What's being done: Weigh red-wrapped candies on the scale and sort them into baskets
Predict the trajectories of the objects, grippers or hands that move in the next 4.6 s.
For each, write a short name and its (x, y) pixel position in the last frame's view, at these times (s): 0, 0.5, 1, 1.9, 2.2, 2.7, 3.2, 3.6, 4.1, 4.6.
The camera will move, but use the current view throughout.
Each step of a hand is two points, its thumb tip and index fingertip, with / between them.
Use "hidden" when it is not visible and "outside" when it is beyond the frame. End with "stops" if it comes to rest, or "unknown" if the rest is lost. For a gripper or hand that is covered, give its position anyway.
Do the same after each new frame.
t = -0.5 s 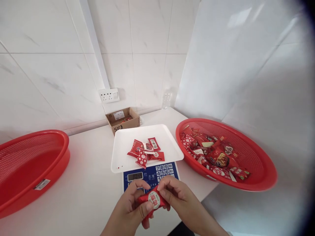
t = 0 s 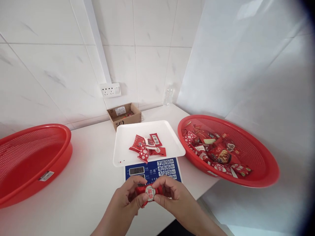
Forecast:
red candy packet with round white label: (150, 193) (154, 173) (154, 145) (153, 148) (154, 148) (152, 148) stops
left hand: (151, 190)/(147, 186) (133, 179)/(136, 172) (125, 178)/(129, 173) (125, 177)/(129, 173) (125, 177)/(129, 173) (127, 169)/(131, 167) (136, 148)/(140, 142) (137, 144)/(142, 141) (140, 147)/(141, 143) (133, 143)/(142, 140)
right hand: (152, 196)/(151, 192) (162, 171)/(162, 171) (161, 145)/(157, 143) (162, 152)/(158, 142) (162, 153)/(157, 144) (162, 153)/(155, 146) (161, 153)/(155, 147) (159, 150)/(154, 146) (155, 141)/(152, 137) (152, 153)/(147, 144)

